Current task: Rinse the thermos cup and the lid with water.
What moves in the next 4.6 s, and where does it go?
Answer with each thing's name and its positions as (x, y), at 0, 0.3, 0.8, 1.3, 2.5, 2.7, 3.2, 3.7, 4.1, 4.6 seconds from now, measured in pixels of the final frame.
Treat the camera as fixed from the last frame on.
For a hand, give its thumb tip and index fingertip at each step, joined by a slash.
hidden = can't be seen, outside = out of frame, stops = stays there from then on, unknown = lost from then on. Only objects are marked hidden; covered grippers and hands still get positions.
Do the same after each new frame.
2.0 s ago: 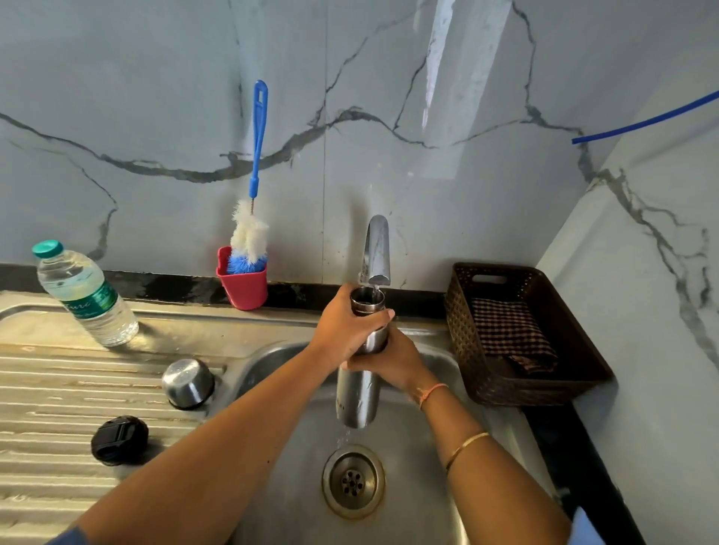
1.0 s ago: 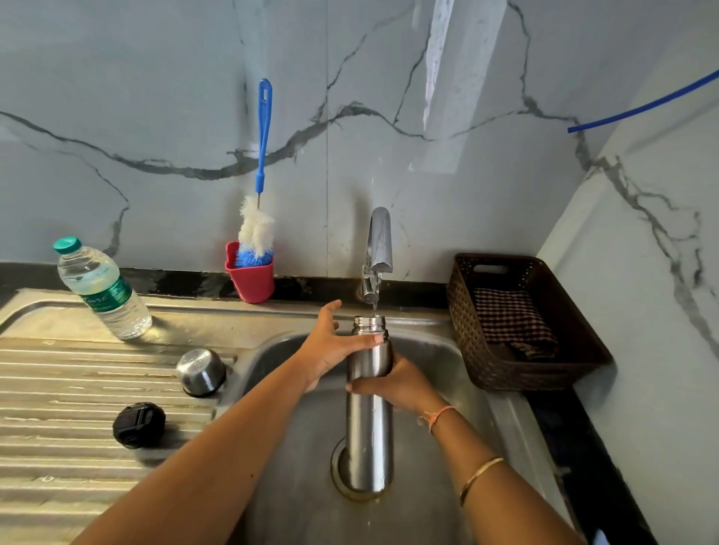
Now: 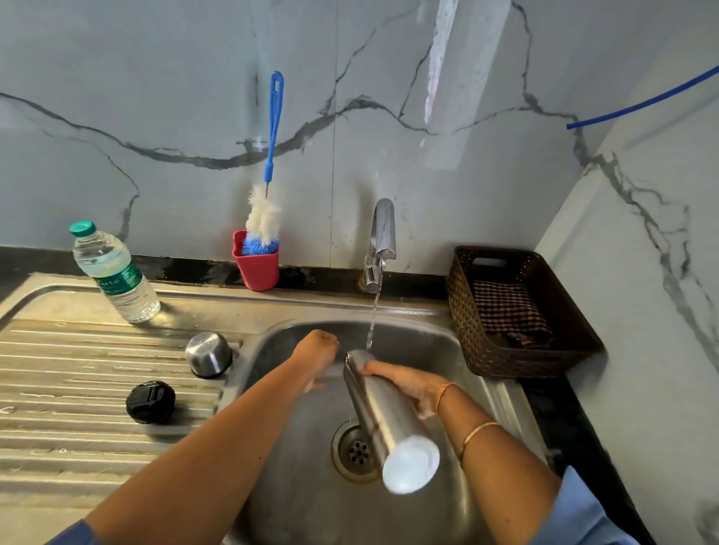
stainless steel thermos bottle: (386, 416) (379, 405) (360, 353) (354, 351) (363, 348) (370, 365) (370, 357) (379, 354) (379, 366) (364, 352)
left hand: (333, 344)/(344, 342) (374, 312)/(365, 321) (392, 344)/(365, 320) (381, 354)/(369, 315) (393, 331)/(362, 307) (395, 345)/(389, 316) (402, 334)/(379, 307) (403, 326)/(382, 301) (395, 328)/(402, 319) (400, 321)/(374, 298)
right hand: (353, 372)/(359, 393) (348, 386)/(372, 349) (356, 313)/(376, 311) (350, 267)/(354, 271) (342, 268)/(353, 267) (352, 272)/(357, 267) (348, 275)/(351, 276) (346, 268)/(354, 272) (362, 269)/(361, 274) (368, 259)/(363, 268)

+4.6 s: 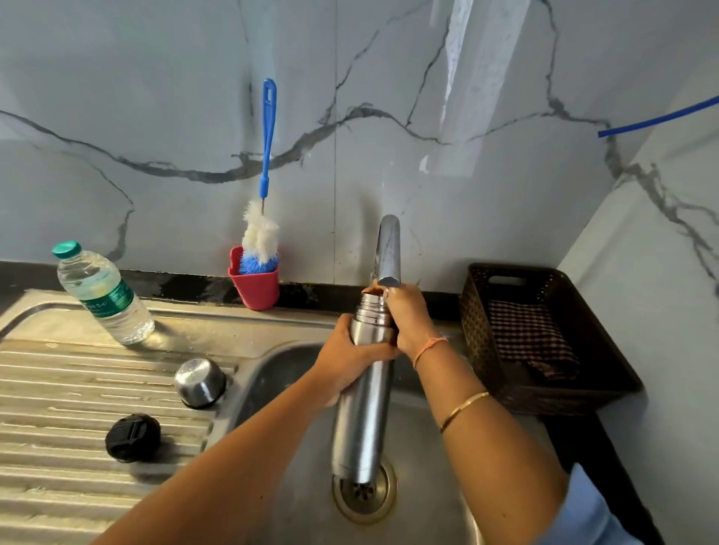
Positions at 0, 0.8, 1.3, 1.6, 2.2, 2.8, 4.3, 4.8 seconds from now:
stainless steel thermos bottle: (365, 388) (387, 401) (393, 382) (376, 362) (384, 376) (378, 368) (380, 362) (385, 375)
left hand: (406, 355)/(378, 325) (380, 288)/(378, 310) (370, 294)/(361, 319) (392, 299)/(384, 313) (349, 304)/(348, 324) (364, 294)/(353, 301) (373, 287)/(363, 291) (378, 303)/(369, 301)
right hand: (372, 282)/(366, 292) (374, 317)/(376, 314) (346, 363)/(355, 313) (345, 350)/(363, 306) (337, 364)/(351, 318) (332, 360)/(351, 308) (331, 349)/(357, 295) (343, 370)/(359, 324)

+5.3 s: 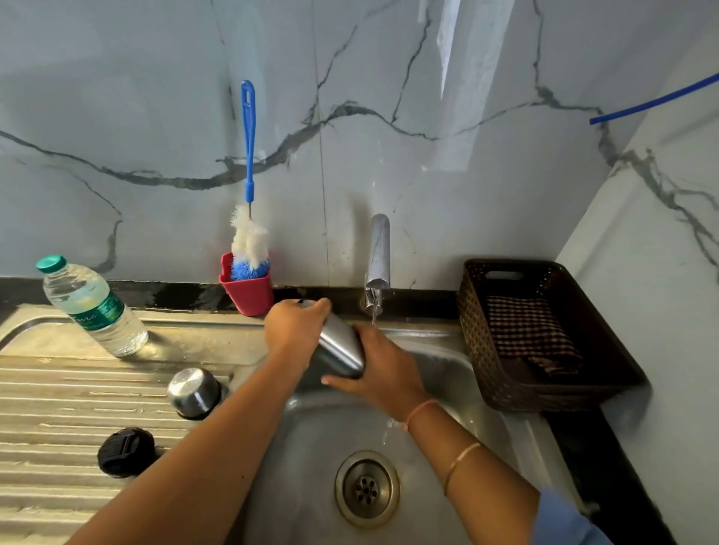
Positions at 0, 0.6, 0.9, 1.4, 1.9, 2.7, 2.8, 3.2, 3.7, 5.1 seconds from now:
stainless steel thermos bottle: (349, 355) (356, 349) (362, 366) (347, 354) (331, 348) (351, 375) (359, 375) (360, 365) (375, 370) (393, 395)
left hand: (325, 303)/(321, 319) (333, 286)/(327, 283) (342, 299)/(336, 296) (320, 291)/(315, 291) (289, 286)/(280, 287) (319, 390)/(335, 404) (330, 387)/(346, 401) (349, 370)/(365, 382) (354, 352)/(362, 365) (412, 313)/(398, 313)
right hand: (321, 377)/(346, 323) (350, 356)/(353, 346) (327, 320)/(324, 321) (364, 326)/(348, 347) (384, 339)/(367, 375) (351, 295)/(365, 301) (360, 297)/(372, 295) (329, 310)/(347, 322) (367, 332)/(361, 342) (370, 445)/(391, 376)

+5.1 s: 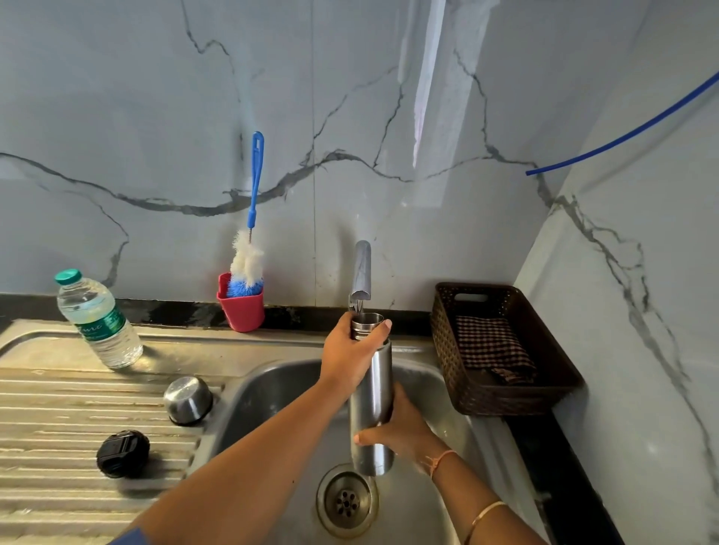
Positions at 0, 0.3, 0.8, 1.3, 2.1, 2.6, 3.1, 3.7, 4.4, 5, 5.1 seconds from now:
stainless steel thermos bottle: (372, 396) (372, 421) (357, 423) (352, 404) (358, 414) (313, 420) (313, 421) (267, 432) outside outside outside
left hand: (389, 322)/(377, 323) (378, 347)/(368, 347) (301, 395)/(309, 415) (322, 431)/(343, 446) (319, 465)/(293, 408) (333, 450)/(300, 380) (309, 464)/(269, 363) (276, 478)/(243, 377) (4, 538)/outside outside (7, 449)/outside
right hand: (352, 442)/(370, 382) (357, 469)/(373, 410) (385, 403)/(390, 369) (345, 405)/(391, 328) (324, 401)/(365, 327) (278, 416)/(329, 334) (283, 389)/(340, 322) (236, 406)/(290, 334) outside (173, 452)/(168, 465) (186, 448)/(184, 461)

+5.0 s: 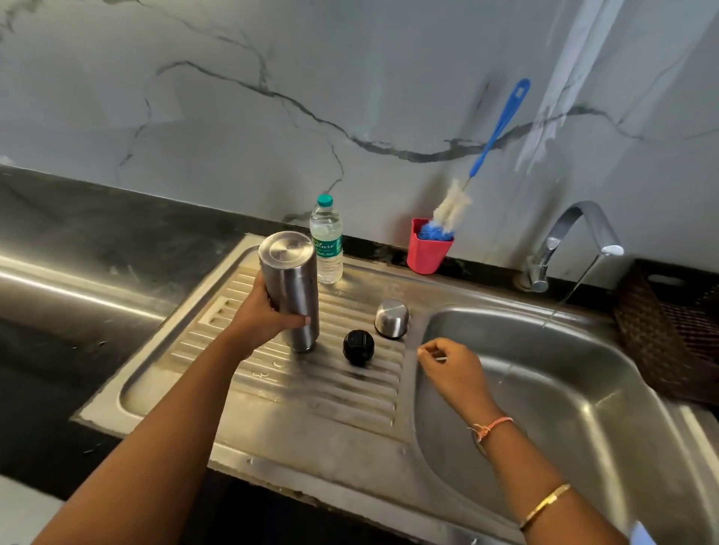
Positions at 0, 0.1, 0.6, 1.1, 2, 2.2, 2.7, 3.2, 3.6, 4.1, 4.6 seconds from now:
stainless steel thermos bottle: (294, 292) (296, 287) (302, 280) (299, 278) (316, 296) stops
black thermos stopper lid: (358, 347) (358, 347) (358, 347) (357, 345) (542, 322) (550, 310) (570, 290) (560, 283) (564, 292) (565, 286) hidden
left hand: (308, 326)/(285, 268) (309, 320)/(288, 264) (310, 316)/(297, 265) (307, 320)/(281, 265) (457, 344)/(467, 337) (513, 317)/(520, 313) (584, 276)/(591, 284) (555, 266)/(545, 280) (578, 274)/(562, 283) (560, 272)/(576, 291) (565, 270)/(577, 294)
right hand: (421, 352)/(418, 361) (429, 351)/(426, 361) (430, 359)/(429, 364) (341, 357)/(358, 315) (548, 310)/(539, 314) (559, 294)/(535, 303) (573, 284)/(558, 280) (570, 273)/(557, 270) (565, 276)/(556, 288) (569, 276)/(560, 269) (579, 272)/(567, 280)

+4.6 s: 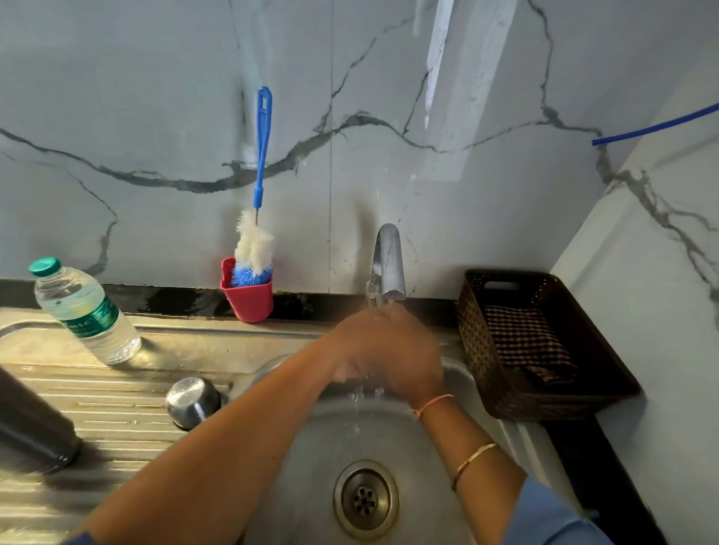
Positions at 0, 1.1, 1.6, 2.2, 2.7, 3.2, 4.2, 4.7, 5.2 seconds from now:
black thermos stopper lid: hidden (377, 339) (373, 341) (368, 342) (383, 332) (371, 325) (384, 333) (377, 337) (378, 335)
left hand: (379, 307)/(387, 339) (378, 313)/(375, 344) (373, 312)/(379, 342) (364, 328)/(384, 347) (371, 321)/(393, 325) (352, 305)/(384, 318) (370, 323)/(386, 327) (363, 326)/(377, 332) (361, 330)/(381, 331)
right hand: (379, 316)/(376, 322) (372, 329)/(379, 317) (387, 308)/(372, 335) (380, 308)/(367, 324) (399, 300)/(386, 313) (382, 338)/(383, 302) (377, 320)/(389, 299) (390, 319)/(390, 311) (381, 324)/(381, 312)

